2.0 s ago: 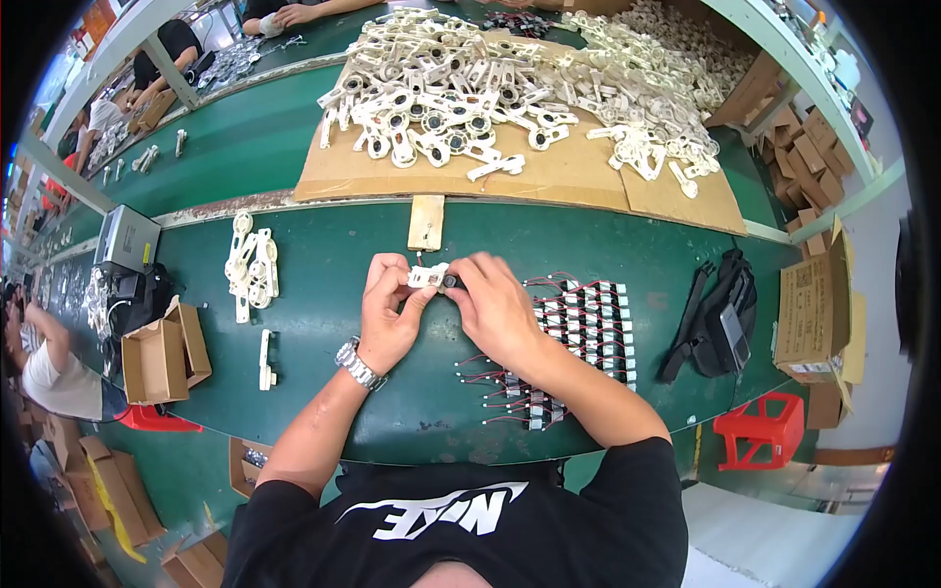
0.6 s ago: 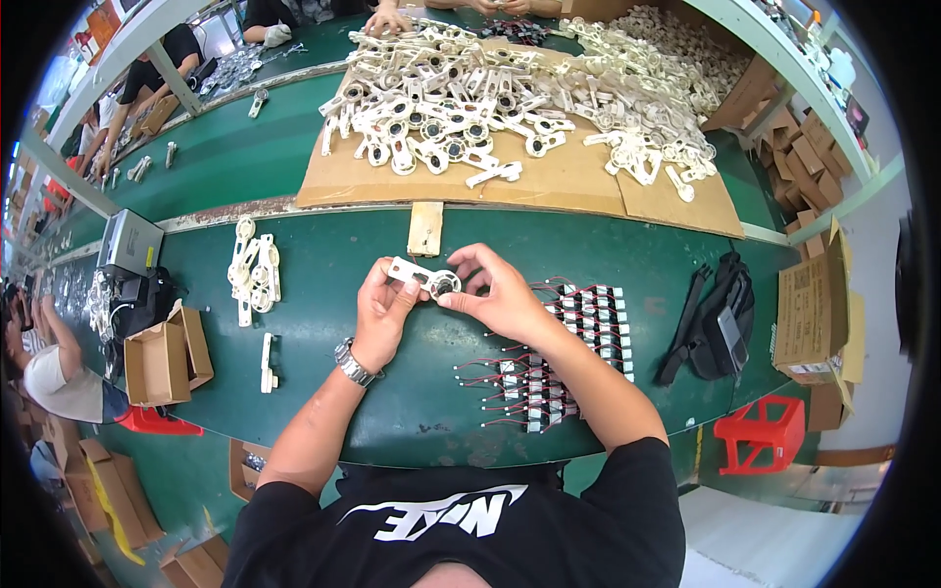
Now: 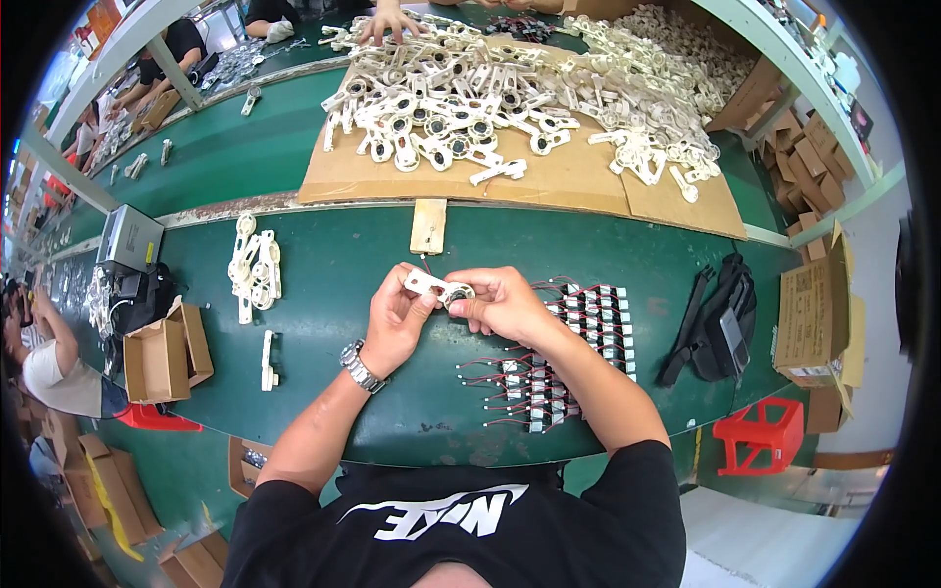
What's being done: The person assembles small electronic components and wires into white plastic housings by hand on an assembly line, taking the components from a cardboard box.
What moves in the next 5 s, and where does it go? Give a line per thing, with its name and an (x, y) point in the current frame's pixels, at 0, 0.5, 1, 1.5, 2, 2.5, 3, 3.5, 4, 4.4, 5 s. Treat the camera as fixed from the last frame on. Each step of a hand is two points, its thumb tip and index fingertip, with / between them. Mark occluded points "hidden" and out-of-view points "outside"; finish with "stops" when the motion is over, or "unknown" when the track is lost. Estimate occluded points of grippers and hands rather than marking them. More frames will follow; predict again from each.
white plastic housing: (438, 288) (439, 289) (432, 277) (433, 280) (454, 262) (463, 114) hidden hidden hidden hidden hidden
white plastic housing: (268, 360) (268, 360) (268, 360) (268, 360) (268, 360) (279, 350) (323, 289) (404, 248) (404, 258) (407, 262) (399, 251)
small motor with red and black wires: (457, 295) (458, 296) (455, 284) (452, 288) (476, 264) hidden hidden hidden hidden hidden hidden
left hand: (436, 294)/(428, 290) (436, 294)/(429, 291) (428, 284)/(422, 282) (428, 286)/(423, 281) (414, 300)/(397, 280) (294, 356)/(275, 355) (355, 289)/(335, 292) (433, 244)/(412, 247) (431, 258)/(422, 247) (428, 266)/(423, 247) (423, 268)/(409, 242)
right hand: (451, 307)/(439, 287) (453, 304)/(440, 287) (447, 292)/(442, 267) (450, 285)/(438, 276) (470, 259)/(468, 259) (472, 102)/(469, 110) (524, 341)/(499, 315) (477, 299)/(481, 294) (496, 336)/(481, 302) (491, 324)/(492, 305) (480, 305)/(483, 290)

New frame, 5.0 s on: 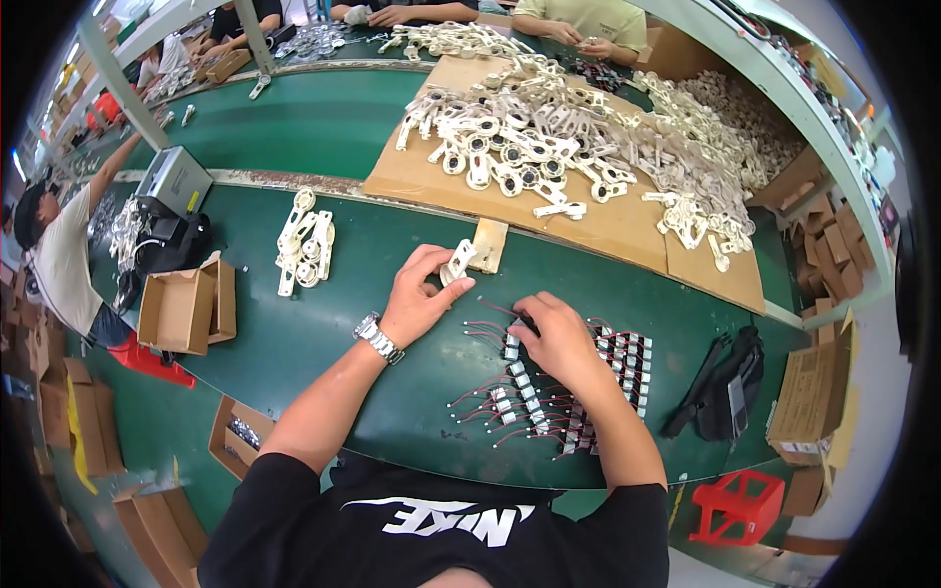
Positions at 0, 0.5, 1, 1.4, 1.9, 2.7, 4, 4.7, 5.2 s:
white plastic housing: (457, 262) (465, 270) (451, 262) (457, 265) (475, 287) (476, 289) (474, 290) (478, 291) (482, 300)
small motor with red and black wires: (525, 318) (538, 307) (540, 299) (497, 318) (496, 311) (494, 309) (489, 305) (490, 303) (495, 312)
left hand: (471, 283)/(463, 256) (466, 283)/(457, 251) (459, 276)/(454, 263) (445, 264)/(453, 264) (470, 294)/(462, 257) (472, 296)/(474, 286) (470, 299)/(472, 290) (468, 300)/(472, 290) (474, 311)/(478, 301)
right hand: (517, 329)/(523, 315) (538, 319)/(543, 304) (534, 307)/(541, 287) (491, 326)/(500, 305) (492, 321)/(503, 300) (495, 319)/(501, 298) (491, 316)/(493, 299) (485, 310)/(495, 281) (491, 316)/(482, 292)

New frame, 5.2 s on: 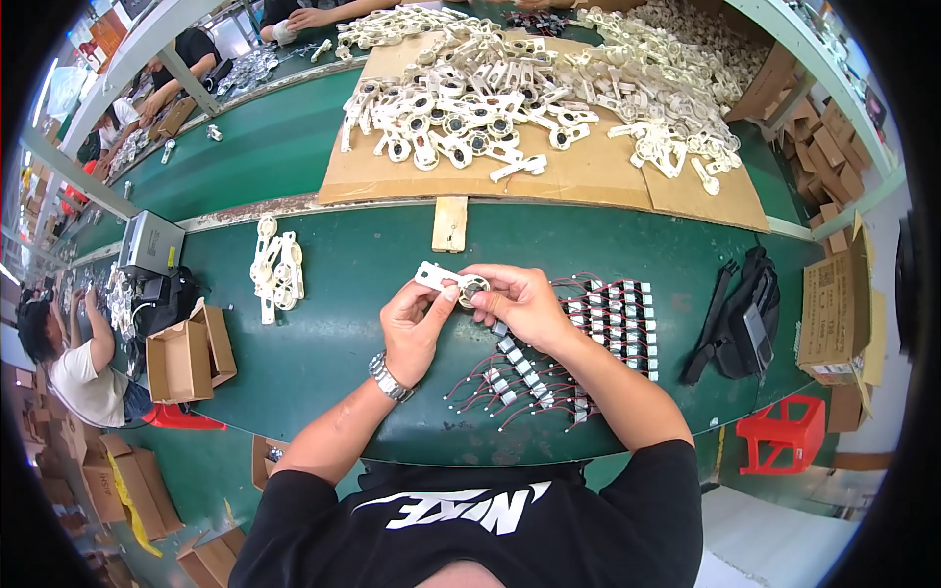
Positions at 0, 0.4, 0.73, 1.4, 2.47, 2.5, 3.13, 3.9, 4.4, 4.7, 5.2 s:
white plastic housing: (451, 284) (449, 280) (455, 288) (468, 264) hidden hidden hidden hidden hidden hidden hidden
white plastic housing: hidden hidden hidden hidden (419, 237) (423, 239) (436, 261) (445, 273) (455, 281) stops
small motor with red and black wires: (473, 291) (471, 285) (478, 291) (492, 268) hidden hidden hidden hidden hidden hidden hidden
small motor with red and black wires: hidden hidden hidden (501, 318) (496, 319) (497, 321) (513, 295) (507, 279) (482, 280) stops
left hand: (451, 296)/(453, 284) (447, 294)/(451, 283) (454, 299)/(457, 289) (454, 283)/(448, 284) (406, 247)/(411, 236) (414, 245)/(421, 234) (421, 264)/(429, 254) (425, 271)/(434, 264) (450, 289)/(435, 256) stops
right hand: (470, 297)/(457, 274) (468, 283)/(454, 275) (470, 286)/(456, 278) (480, 273)/(476, 257) (499, 322)/(503, 309) (498, 323)/(503, 310) (515, 311)/(522, 288) (510, 290)/(505, 269) (492, 294)/(486, 270) (492, 295)/(479, 276) (483, 294)/(487, 266)

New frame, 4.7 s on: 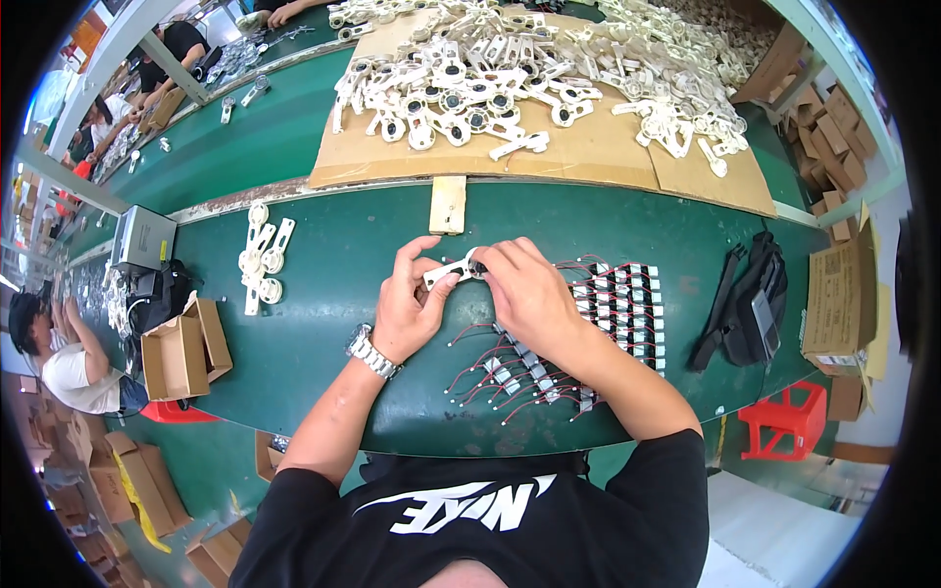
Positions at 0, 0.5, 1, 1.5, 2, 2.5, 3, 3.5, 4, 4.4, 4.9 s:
white plastic housing: (456, 269) (460, 268) (473, 282) (463, 272) (466, 276) (486, 199) (529, 164) stops
white plastic housing: (254, 250) (254, 250) (254, 250) (254, 250) (254, 250) (265, 238) (277, 224) (414, 238) (421, 248) (423, 254) (449, 271)
small motor with red and black wires: (479, 268) (483, 263) (494, 278) (483, 267) (488, 272) (508, 182) (541, 150) stops
small motor with red and black wires: (501, 324) (501, 324) (501, 324) (501, 324) (501, 324) (501, 324) (497, 325) (485, 282) (476, 275) stops
left hand: (454, 276)/(433, 241) (452, 277)/(439, 244) (465, 291)/(455, 259) (451, 276)/(441, 247) (455, 281)/(446, 253) (296, 243)/(279, 241) (299, 229)/(280, 229) (405, 238)/(408, 227) (414, 250)/(414, 237) (417, 252)/(416, 238) (446, 276)/(444, 261)
right hand: (493, 279)/(480, 259) (484, 278)/(488, 249) (484, 285)/(473, 277) (481, 281)/(477, 257) (479, 276)/(471, 267) (502, 169)/(502, 180) (515, 330)/(502, 321) (485, 290)/(489, 272) (476, 288)/(473, 264) (478, 293)/(471, 268) (480, 269)/(485, 259)

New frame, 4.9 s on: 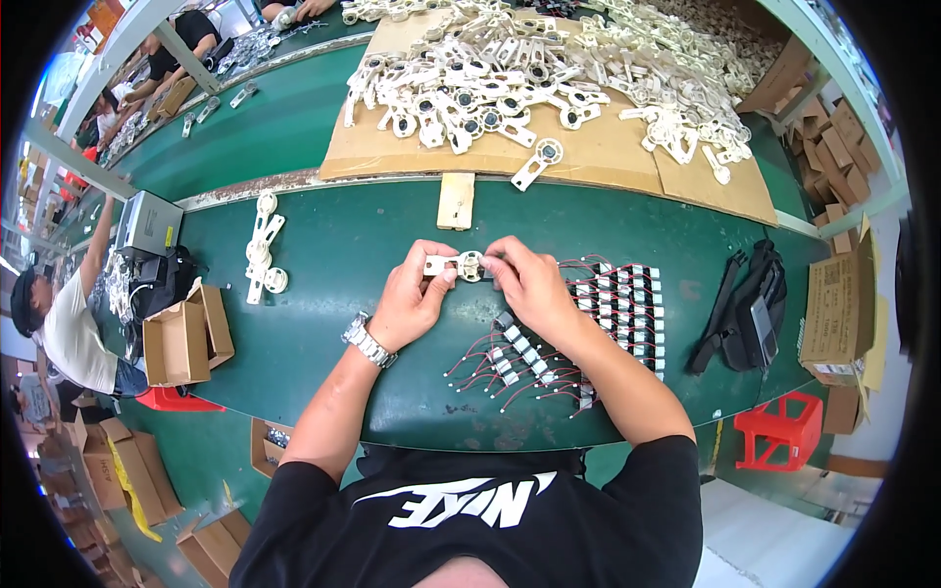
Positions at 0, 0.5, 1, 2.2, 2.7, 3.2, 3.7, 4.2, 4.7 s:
white plastic housing: (454, 266) (452, 268) (453, 269) (455, 273) (460, 275) (460, 274) (469, 279) (475, 249) hidden
small motor with red and black wires: (487, 269) (476, 267) (472, 269) (474, 273) (479, 271) (480, 274) (486, 274) (502, 245) hidden
left hand: (451, 271)/(449, 257) (452, 270)/(449, 258) (448, 269)/(445, 256) (452, 276)/(450, 263) (449, 279)/(449, 266) (452, 275)/(451, 262) (461, 286)/(456, 269) (343, 225)/(334, 221) (269, 244)/(252, 239)
right hand: (485, 265)/(490, 255) (479, 277)/(481, 258) (482, 283)/(477, 259) (486, 279)/(478, 265) (472, 285)/(461, 261) (477, 278)/(463, 269) (476, 283)/(465, 266) (493, 248)/(494, 240) (494, 227)/(495, 198)

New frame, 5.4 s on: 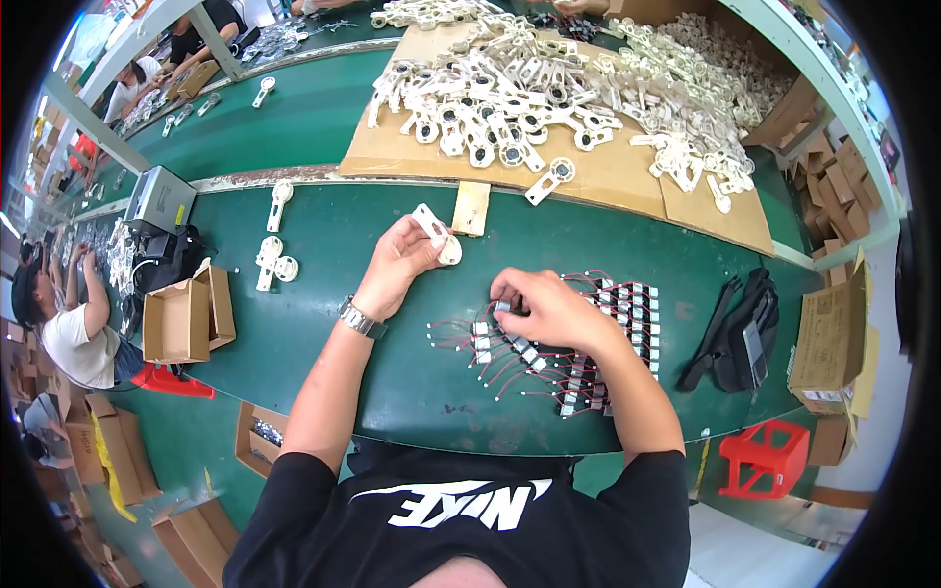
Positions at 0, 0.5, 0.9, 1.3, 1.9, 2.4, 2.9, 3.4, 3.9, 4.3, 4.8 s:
white plastic housing: (437, 235) (446, 248) (451, 250) (446, 246) (460, 259) (467, 269) (468, 271) (472, 275) (474, 284) (470, 276) (465, 269)
small motor with red and black wires: (501, 307) (507, 281) (499, 264) (492, 279) (492, 277) (496, 281) (500, 282) (505, 277) (493, 280) (492, 278) (487, 272)
short strip of wired motors: (481, 343) (484, 287) (486, 279) (482, 287) hidden hidden hidden hidden hidden hidden hidden
left hand: (439, 240)/(439, 226) (445, 253)/(448, 232) (447, 255)/(449, 234) (441, 249)/(444, 228) (461, 270)/(460, 246) (472, 283)/(468, 255) (475, 288)/(473, 261) (478, 292)/(474, 266) (481, 301)/(480, 273) (475, 292)/(472, 266) (472, 286)/(467, 260)
right hand: (496, 314)/(497, 296) (511, 277)/(492, 272) (496, 267)/(492, 249) (488, 287)/(487, 273) (488, 286)/(484, 262) (491, 288)/(497, 268) (489, 295)/(490, 274) (497, 289)/(502, 269) (496, 291)/(500, 276) (496, 290)/(496, 275) (492, 282)/(496, 268)

